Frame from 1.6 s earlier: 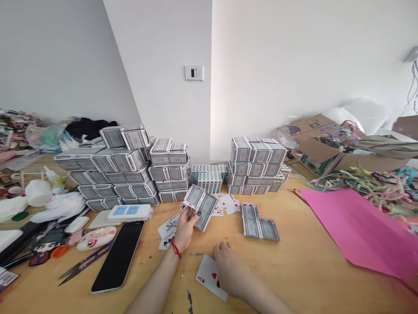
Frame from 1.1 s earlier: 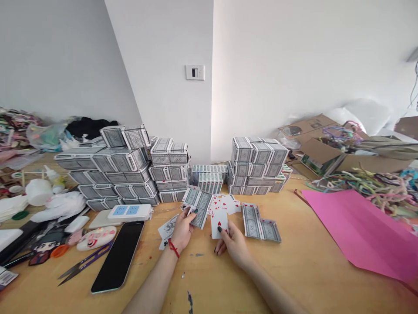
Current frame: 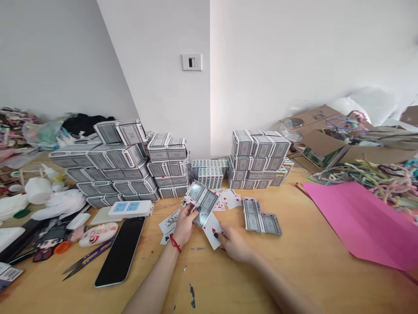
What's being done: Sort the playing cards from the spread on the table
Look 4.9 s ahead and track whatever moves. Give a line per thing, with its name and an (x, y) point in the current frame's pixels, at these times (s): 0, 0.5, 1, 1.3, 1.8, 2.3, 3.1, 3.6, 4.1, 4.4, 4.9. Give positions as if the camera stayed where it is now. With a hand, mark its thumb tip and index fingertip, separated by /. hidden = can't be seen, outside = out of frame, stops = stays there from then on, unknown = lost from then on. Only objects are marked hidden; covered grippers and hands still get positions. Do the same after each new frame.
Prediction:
ace of hearts card: (214, 230) (213, 232) (214, 235) (214, 234) (216, 226) (219, 218) (220, 219) (220, 220) stops
left hand: (201, 211)/(201, 203) (202, 212)/(200, 201) (202, 213)/(202, 203) (202, 212)/(202, 203) (200, 209)/(199, 200) (201, 210)/(203, 207) (203, 211)/(205, 209) (205, 212)/(207, 208) (207, 214)/(209, 211) (209, 214)/(210, 210) (210, 215)/(212, 213)
right hand: (218, 235)/(219, 239) (218, 237)/(219, 242) (219, 240)/(218, 244) (218, 240)/(219, 245) (218, 228)/(222, 234) (225, 217)/(226, 227) (227, 217)/(227, 226) (226, 217)/(226, 229) (226, 218)/(225, 228) stops

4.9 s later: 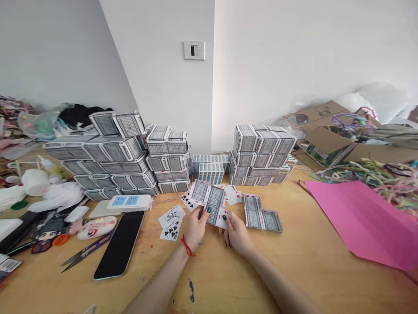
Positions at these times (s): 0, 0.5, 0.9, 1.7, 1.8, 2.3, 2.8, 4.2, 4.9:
L-shaped piece of folded gray-backed cards: (208, 199) (210, 200) (211, 202) (209, 199) (209, 200) (209, 199) (210, 199) (204, 228) (215, 242)
left hand: (211, 211)/(212, 209) (212, 212)/(213, 209) (212, 212)/(213, 206) (208, 210)/(211, 208) (209, 210)/(211, 207) (209, 210)/(211, 207) (209, 210)/(212, 208) (199, 202)/(211, 203) (216, 232)/(224, 220)
right hand: (225, 215)/(223, 223) (223, 217)/(222, 224) (221, 218)/(221, 224) (220, 220)/(221, 228) (220, 220)/(221, 229) (221, 221)/(221, 230) (221, 218)/(223, 227) (227, 217)/(228, 206) (230, 211)/(225, 209)

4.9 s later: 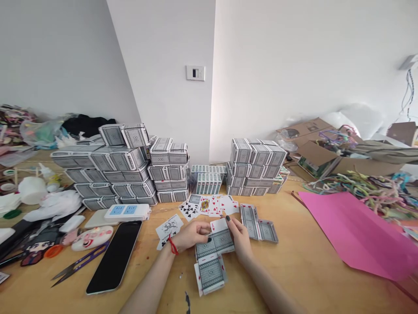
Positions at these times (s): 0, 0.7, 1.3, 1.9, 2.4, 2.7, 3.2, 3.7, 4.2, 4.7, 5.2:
L-shaped piece of folded gray-backed cards: (212, 253) (214, 246) (211, 256) (215, 257) (217, 259) (218, 259) (215, 254) (216, 257) (217, 261) (218, 267) (221, 252)
ace of hearts card: (219, 225) (210, 216) (213, 222) (216, 225) (220, 228) hidden hidden hidden hidden hidden hidden
left hand: (214, 241)/(222, 230) (207, 224)/(208, 229) (209, 230)/(210, 236) (214, 231)/(221, 226) (214, 238)/(224, 228) (214, 239)/(226, 229) (211, 231)/(218, 230) (216, 230)/(216, 235) (216, 234)/(214, 240) (215, 238)/(213, 241) (215, 227)/(210, 235)

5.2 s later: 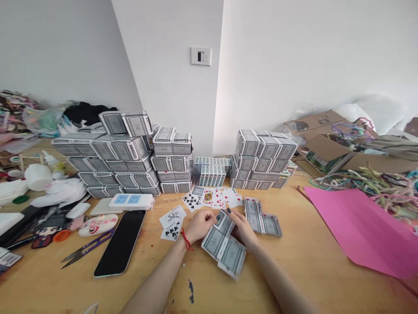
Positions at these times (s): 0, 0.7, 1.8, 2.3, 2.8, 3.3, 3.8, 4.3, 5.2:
L-shaped piece of folded gray-backed cards: (223, 243) (221, 239) (216, 223) (215, 224) (220, 208) (220, 225) (222, 227) (222, 228) (214, 209)
left hand: (218, 219)/(213, 226) (220, 222)/(218, 211) (208, 215)/(211, 203) (211, 216)/(210, 206) (209, 215)/(209, 203) (208, 213)/(209, 205) (210, 215)/(211, 206) (211, 216)/(211, 206) (201, 207)/(199, 190)
right hand: (228, 213)/(223, 215) (225, 220)/(220, 211) (229, 213)/(226, 210) (225, 215)/(223, 214) (233, 214)/(234, 204) (227, 218)/(225, 213) (225, 217)/(222, 212) (224, 217)/(222, 213) (238, 216)/(232, 212)

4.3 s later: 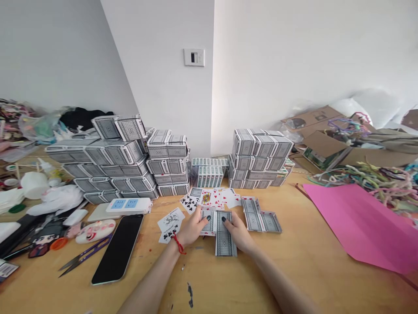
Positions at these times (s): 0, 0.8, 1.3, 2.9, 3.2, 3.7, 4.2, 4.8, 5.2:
L-shaped piece of folded gray-backed cards: (221, 229) (212, 210) (209, 215) (209, 226) (222, 201) (220, 218) (222, 245) (210, 266) (208, 265)
black-and-white joker card: (171, 220) (171, 220) (171, 220) (171, 220) (171, 220) (171, 220) (171, 220) (176, 222) (199, 214)
left hand: (209, 217)/(210, 207) (199, 208)/(197, 192) (191, 199)/(199, 194) (198, 205)/(204, 199) (188, 201)/(195, 200) (194, 205)/(199, 208) (177, 205)/(180, 202) (173, 233)/(168, 225) (197, 219)/(196, 218)
right hand: (223, 218)/(221, 214) (236, 216)/(230, 213) (229, 220)/(231, 204) (219, 225)/(219, 210) (237, 214)/(233, 197) (231, 249)/(214, 226) (225, 234)/(217, 224) (216, 233)/(216, 244) (223, 216)/(220, 212)

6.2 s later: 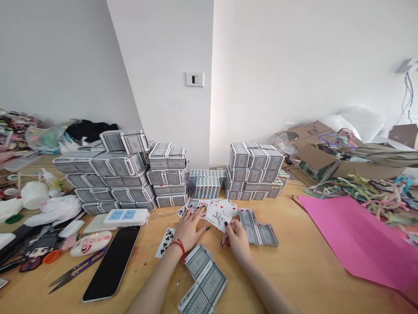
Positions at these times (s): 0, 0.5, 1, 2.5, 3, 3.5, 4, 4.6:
colorful face card: (202, 209) (201, 215) (206, 212) (207, 222) stops
left hand: (205, 227)/(204, 209) (205, 225)/(204, 217) (199, 223)/(207, 214) (204, 224)/(200, 224) (201, 221)/(200, 224) (201, 222)/(206, 221) (205, 223)/(207, 219) (204, 222)/(204, 225)
right hand: (227, 223)/(229, 226) (223, 222)/(224, 219) (217, 219)/(217, 221) (215, 220)/(214, 224) stops

